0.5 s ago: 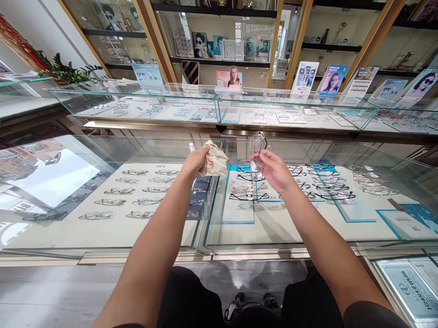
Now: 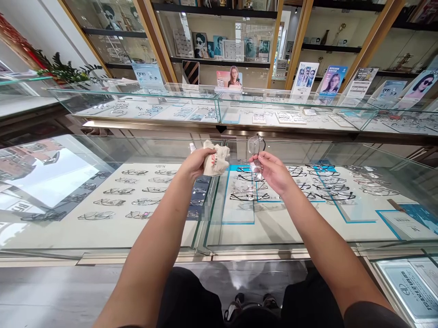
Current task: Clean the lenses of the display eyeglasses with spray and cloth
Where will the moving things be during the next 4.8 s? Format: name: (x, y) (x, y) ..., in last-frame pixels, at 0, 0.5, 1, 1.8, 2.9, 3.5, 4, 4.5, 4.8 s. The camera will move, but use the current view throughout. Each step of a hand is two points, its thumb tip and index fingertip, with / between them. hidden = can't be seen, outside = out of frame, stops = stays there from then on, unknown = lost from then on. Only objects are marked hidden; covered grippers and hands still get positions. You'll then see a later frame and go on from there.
black thin-framed eyeglasses: (256, 156) (247, 162) (247, 163) (243, 166) (243, 170) (244, 167) (244, 166) (241, 170) (245, 168)
beige cleaning cloth: (217, 159) (230, 152) (237, 156) (238, 164) (247, 160) (243, 159) (247, 155) (243, 159) (241, 156)
left hand: (217, 152)/(216, 151) (222, 163)/(233, 140) (238, 160)/(240, 150) (241, 152)/(238, 158) (244, 154)/(242, 166) (246, 159)/(243, 159) (242, 155)/(244, 155) (234, 149)/(239, 163) (247, 159)/(245, 157)
right hand: (258, 156)/(258, 160) (249, 163)/(250, 169) (246, 166)/(247, 171) (245, 168)/(246, 174) (243, 172)/(240, 175) (244, 168)/(243, 172) (247, 165)/(247, 167) (240, 170)/(239, 171) (248, 165)/(248, 168)

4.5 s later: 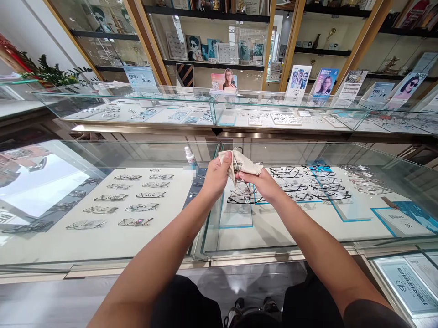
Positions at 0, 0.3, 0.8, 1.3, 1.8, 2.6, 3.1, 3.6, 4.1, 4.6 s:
black thin-framed eyeglasses: (238, 173) (242, 171) (244, 170) (249, 169) (255, 157) (252, 157) stops
beige cleaning cloth: (240, 163) (239, 160) (239, 159) (238, 159) (243, 171) (246, 178) (248, 175) (244, 178) stops
left hand: (230, 152)/(236, 165) (244, 162)/(242, 159) (230, 150)/(240, 156) (229, 149)/(239, 154) (241, 159)/(248, 170) (249, 164)/(251, 172) (254, 177)/(256, 165) (252, 168)/(252, 165) (245, 163)/(247, 175) (251, 171)/(249, 175)
right hand: (237, 174)/(236, 174) (245, 168)/(244, 171) (246, 165)/(246, 170) (252, 161)/(251, 163) (257, 157)/(257, 159) (249, 162)/(249, 166) (251, 160)/(252, 163) (250, 162)/(250, 165) (250, 163)/(252, 168) (249, 165)/(252, 170)

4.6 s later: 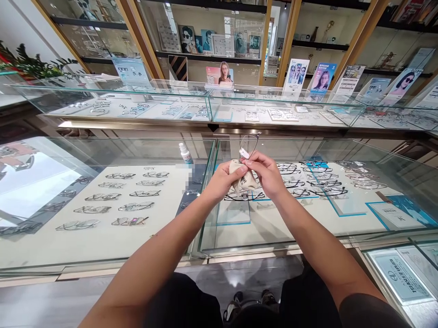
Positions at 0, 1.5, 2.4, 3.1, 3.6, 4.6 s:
black thin-framed eyeglasses: (248, 154) (246, 155) (252, 153) (268, 139) (249, 155) (235, 129)
beige cleaning cloth: (243, 178) (241, 178) hidden (217, 170) hidden hidden
right hand: (245, 161)/(249, 167) (244, 160)/(246, 164) (248, 157)/(249, 162) (269, 142)/(268, 147) (262, 152)/(262, 161) (259, 145)/(274, 120)

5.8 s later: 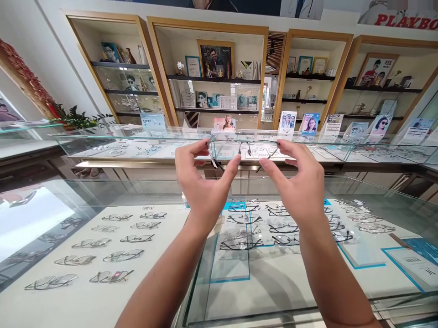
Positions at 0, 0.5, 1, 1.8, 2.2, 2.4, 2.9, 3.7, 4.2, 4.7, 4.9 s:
right hand: (263, 159)/(273, 143) (264, 161)/(270, 146) (266, 161)/(270, 145) (268, 162)/(275, 146) (267, 162)/(274, 146) (267, 162)/(274, 146) (268, 163)/(270, 149) (274, 147)/(268, 140) (277, 146)/(273, 139) stops

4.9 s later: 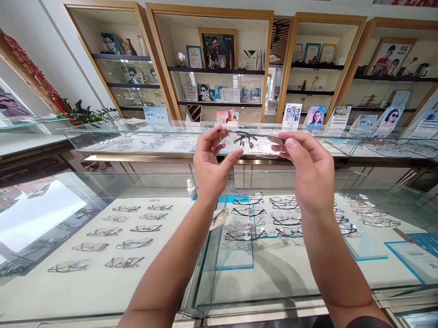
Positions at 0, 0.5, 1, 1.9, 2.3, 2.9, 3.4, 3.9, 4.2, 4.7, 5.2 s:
black thin-framed eyeglasses: (251, 143) (252, 147) (249, 153) (271, 151) (279, 166) (274, 182) hidden hidden hidden hidden hidden
left hand: (242, 153)/(222, 128) (246, 155)/(227, 126) (259, 172)/(250, 134) (253, 157)/(246, 150) (283, 175)/(278, 178) (270, 185)/(269, 186) (285, 198)/(283, 200) (287, 202)/(287, 205) stops
right hand: (287, 139)/(278, 138) (289, 142)/(275, 139) (263, 160)/(264, 165) (271, 155)/(270, 159) (278, 175)/(272, 177) (308, 169)/(307, 185) (310, 166)/(317, 180) (299, 171)/(307, 185) (295, 176)/(300, 189) stops

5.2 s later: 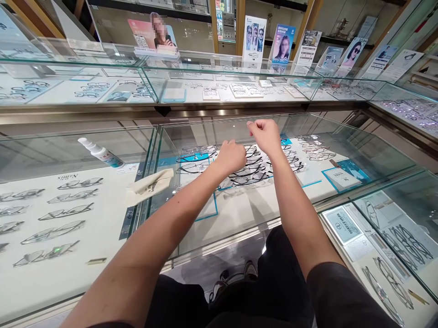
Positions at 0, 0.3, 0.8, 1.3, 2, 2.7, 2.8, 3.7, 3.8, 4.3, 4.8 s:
black thin-framed eyeglasses: hidden hidden (247, 131) (176, 133) (188, 138) (182, 143) (182, 146) (188, 142) (186, 144) (177, 151) (191, 147)
left hand: (242, 156)/(242, 159) (241, 155)/(243, 156) (233, 140)/(243, 134) (173, 149)/(180, 131) (185, 149)/(187, 144) (177, 146)/(182, 146) (174, 144)/(179, 145) (179, 147)/(182, 148) (171, 144)/(175, 145) (164, 141)/(167, 143) (185, 153)/(187, 156)
right hand: (248, 122)/(253, 137) (248, 121)/(253, 136) (290, 102)/(280, 125) (190, 136)/(196, 143) (188, 143)/(195, 149) (190, 145)/(195, 150) (197, 140)/(199, 145) (192, 153)/(188, 135) (195, 150)/(193, 134) (189, 156)/(190, 139) (185, 158)/(182, 154)

